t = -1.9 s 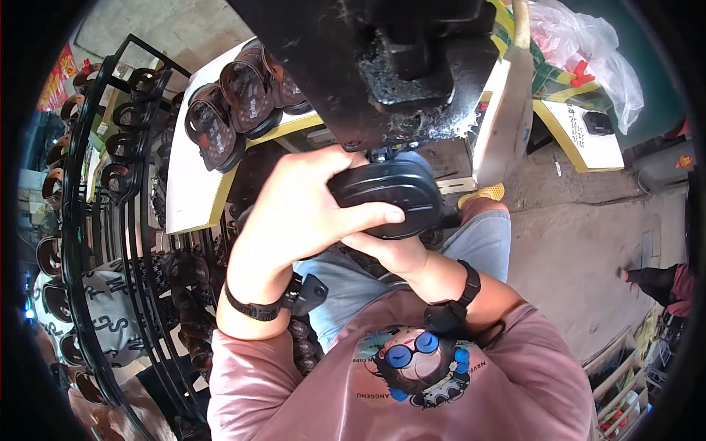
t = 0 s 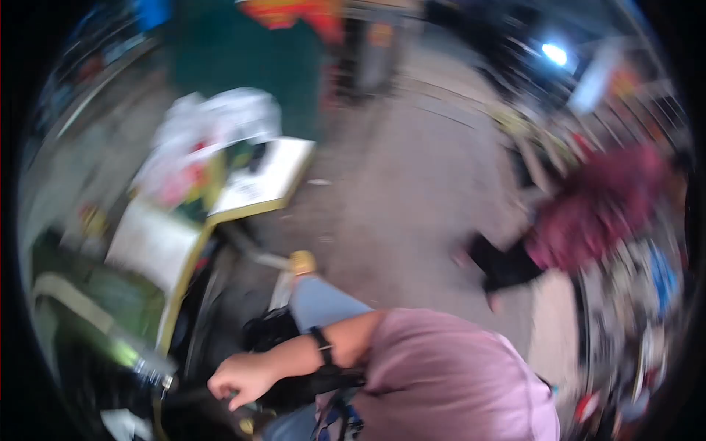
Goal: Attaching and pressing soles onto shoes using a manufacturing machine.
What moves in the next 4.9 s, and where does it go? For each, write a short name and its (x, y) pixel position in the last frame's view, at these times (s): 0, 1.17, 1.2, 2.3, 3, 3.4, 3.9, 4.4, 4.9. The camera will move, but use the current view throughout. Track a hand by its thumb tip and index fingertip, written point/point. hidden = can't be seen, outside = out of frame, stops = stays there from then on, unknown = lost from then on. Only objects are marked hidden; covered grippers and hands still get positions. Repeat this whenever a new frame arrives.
brown sandal with black sole: hidden (238, 327) (238, 329) (204, 388) (203, 375) (211, 364) (201, 394) (205, 378) (191, 390)
left hand: outside (235, 354)/(219, 341) (234, 357)/(218, 342) (216, 411)/(183, 393) (239, 376)/(214, 356) (223, 400)/(197, 379) (164, 425)/(148, 420) (212, 389)/(198, 385) (196, 401)/(180, 390)
right hand: (237, 404)/(224, 388) (333, 278)/(299, 270) (330, 278)/(296, 270) (233, 393)/(206, 371) (204, 368)/(184, 336) (284, 350)/(253, 339) (237, 398)/(213, 389) (243, 392)/(220, 352) (213, 377)/(195, 338)

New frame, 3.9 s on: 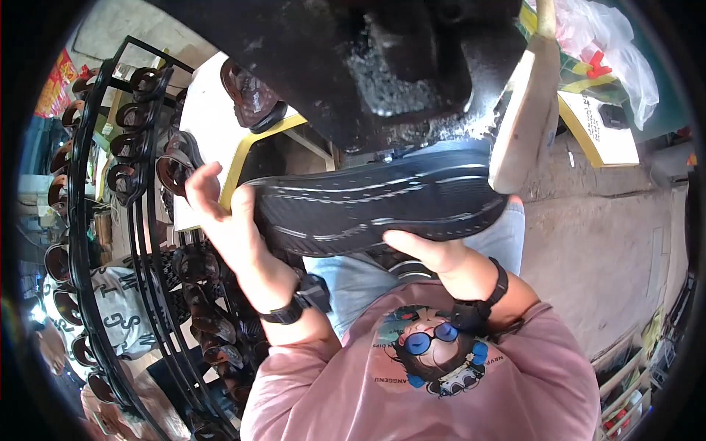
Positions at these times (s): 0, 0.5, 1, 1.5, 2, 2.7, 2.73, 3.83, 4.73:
brown sandal with black sole: (373, 205) (408, 201) (399, 210) (208, 123) (210, 132) stops
brown sandal with black sole: (252, 95) (252, 95) (252, 95) (252, 95) (374, 287) (457, 191) (448, 191) (393, 211) (429, 205)
left hand: (269, 188)/(247, 158) (392, 214)/(374, 188) (358, 208)/(340, 169) (239, 162)/(234, 138) (379, 309)/(361, 246) (405, 227)/(408, 187) (390, 230)/(398, 188) (381, 235)/(363, 207) (353, 237)/(343, 199)
right hand: (388, 239)/(377, 206) (398, 238)/(423, 181) (423, 214)/(449, 155) (428, 185)/(433, 166) (386, 291)/(383, 229) (552, 212)/(523, 162) (538, 208)/(518, 163) (405, 215)/(420, 179) (448, 241)/(448, 196)

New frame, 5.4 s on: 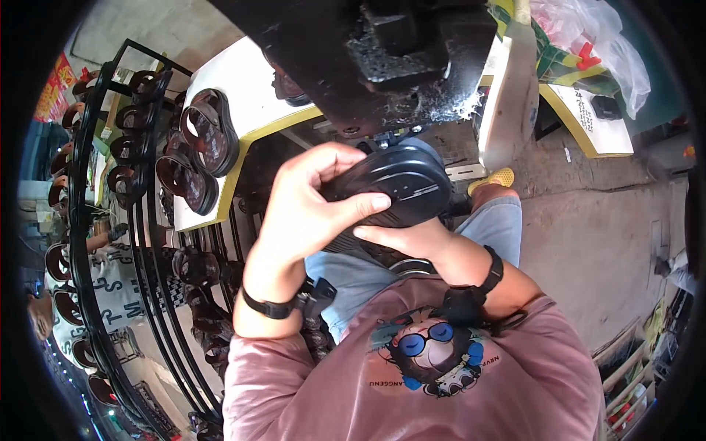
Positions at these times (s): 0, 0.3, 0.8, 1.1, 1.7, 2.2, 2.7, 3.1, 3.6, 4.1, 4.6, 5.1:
brown sandal with black sole: (388, 198) (401, 200) (359, 207) (229, 89) (242, 87) stops
brown sandal with black sole: (288, 85) (288, 85) (288, 85) (288, 85) (344, 246) (471, 185) (388, 188) (341, 208) (385, 210) (394, 181) (412, 177) (380, 187)
left hand: (385, 202)/(370, 168) (390, 212)/(369, 183) (299, 194)/(275, 164) (248, 129)/(238, 102) (392, 315)/(398, 281) (451, 202)/(439, 170) (313, 224)/(321, 187) (326, 218)/(301, 143) (391, 235)/(357, 191) (424, 214)/(415, 168) (345, 214)/(351, 175) (372, 204)/(344, 165)
right hand: (359, 240)/(356, 188) (406, 232)/(433, 169) (410, 220)/(414, 165) (412, 206)/(416, 168) (382, 237)/(391, 202) (479, 314)/(467, 279) (477, 219)/(465, 171) (397, 227)/(396, 172) (416, 206)/(419, 174) (428, 176)/(455, 136) (457, 211)/(451, 175) (360, 221)/(356, 186)

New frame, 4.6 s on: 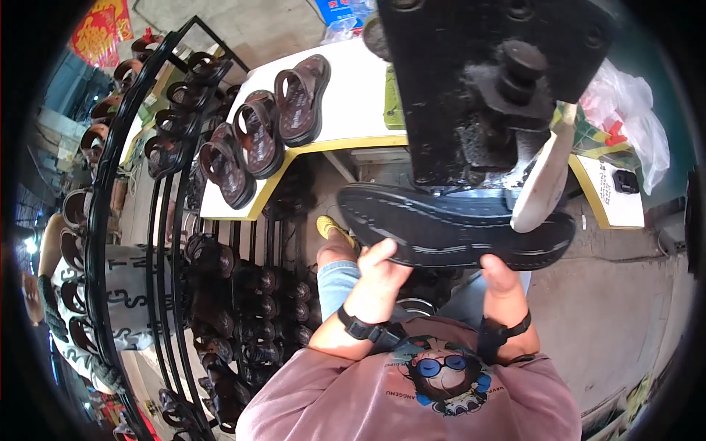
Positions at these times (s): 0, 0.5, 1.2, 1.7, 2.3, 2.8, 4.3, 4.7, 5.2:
brown sandal with black sole: (226, 166) (226, 166) (226, 166) (226, 166) (233, 161) (190, 242) hidden hidden hidden
brown sandal with black sole: (259, 133) (259, 133) (259, 133) (259, 133) (277, 127) (221, 197) hidden hidden hidden
brown sandal with black sole: (301, 100) (301, 100) (301, 100) (301, 100) (322, 97) (241, 154) hidden hidden hidden
brown sandal with black sole: (455, 227) (428, 232) (458, 237) (348, 73) (375, 67) (281, 109) hidden hidden hidden
brown sandal with black sole: hidden hidden hidden hidden hidden hidden (227, 349) (227, 344) (267, 282)
brown sandal with black sole: hidden hidden hidden hidden hidden hidden (216, 337) (221, 332) (272, 275)
brown sandal with black sole: hidden hidden hidden hidden hidden hidden (219, 315) (230, 296) (314, 242)
left hand: (380, 245)/(392, 211) (411, 242)/(393, 202) (436, 248)/(431, 216) (368, 133)/(359, 101) (272, 133)/(247, 141) (221, 225)/(207, 221) (228, 329)/(225, 338) (236, 334)/(239, 338) (283, 291)/(281, 288)
right hand: (478, 262)/(479, 229) (393, 254)/(397, 222) (471, 252)/(490, 205) (398, 246)/(409, 233) (334, 87)/(360, 73) (272, 156)/(263, 139) (235, 297)/(225, 266) (239, 277)/(241, 268) (362, 228)/(373, 221)

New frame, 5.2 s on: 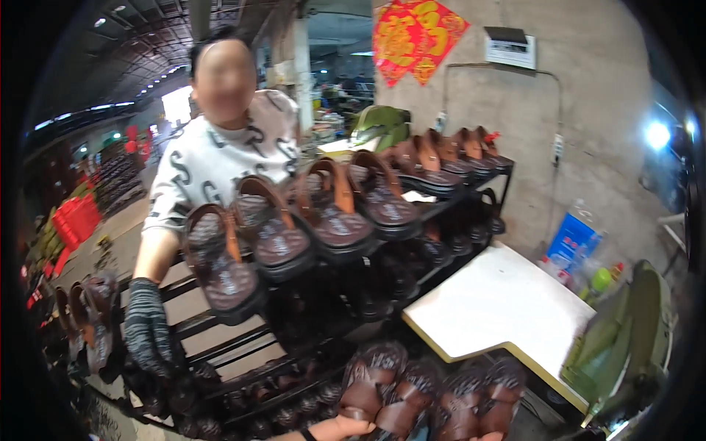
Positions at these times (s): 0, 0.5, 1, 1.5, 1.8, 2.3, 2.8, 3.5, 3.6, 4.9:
brown sandal with black sole: (370, 386) (472, 301) outside outside outside (554, 436) (558, 435) outside outside outside
brown sandal with black sole: (410, 399) (508, 316) (520, 325) stops
brown sandal with black sole: (460, 404) (539, 323) (554, 337) stops
brown sandal with black sole: (500, 395) (568, 328) hidden hidden hidden (576, 352) stops
left hand: (376, 403)/(375, 400) (487, 343)/(480, 312) outside outside outside/(564, 433) (521, 408)/(531, 391) (548, 435)/(560, 416) outside/(557, 432) outside/(554, 432) outside/(555, 430)
right hand: (477, 414)/(485, 414) (535, 347)/(564, 330) outside outside unknown

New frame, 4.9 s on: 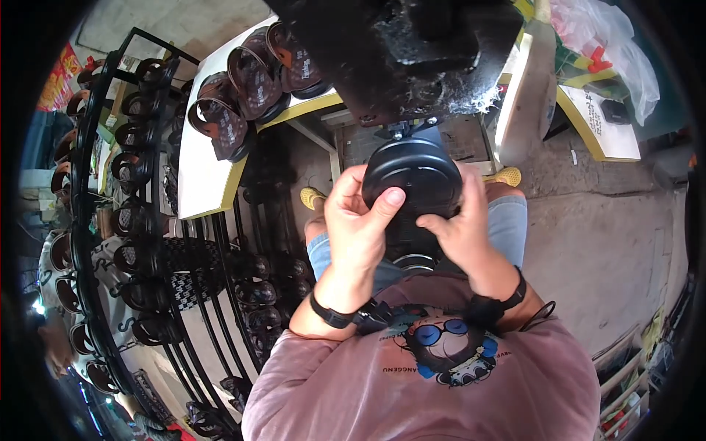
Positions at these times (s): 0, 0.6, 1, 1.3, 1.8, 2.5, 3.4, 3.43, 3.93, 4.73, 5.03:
brown sandal with black sole: (411, 193) (234, 231) (183, 171) (190, 171) stops
brown sandal with black sole: (221, 118) (221, 118) (221, 118) (219, 157) (454, 197) (400, 182) (423, 195) (428, 195) (441, 173) (397, 176) (408, 184)
left hand: (402, 191)/(387, 167) (249, 242)/(211, 230) (245, 168)/(220, 144) (260, 175)/(242, 164) (462, 217)/(451, 171) (310, 217)/(320, 175) (412, 226)/(384, 177) (421, 226)/(393, 173) (417, 207)/(414, 163) (389, 190)/(358, 148) (400, 183)/(382, 159)
right hand: (413, 220)/(447, 159) (427, 193)/(436, 149) (411, 166)/(410, 160) (383, 200)/(382, 166) (479, 269)/(512, 225) (479, 217)/(471, 171) (433, 202)/(436, 170) (437, 200)/(437, 169) (427, 278)/(427, 252) (374, 206)/(371, 169) (397, 212)/(434, 160)

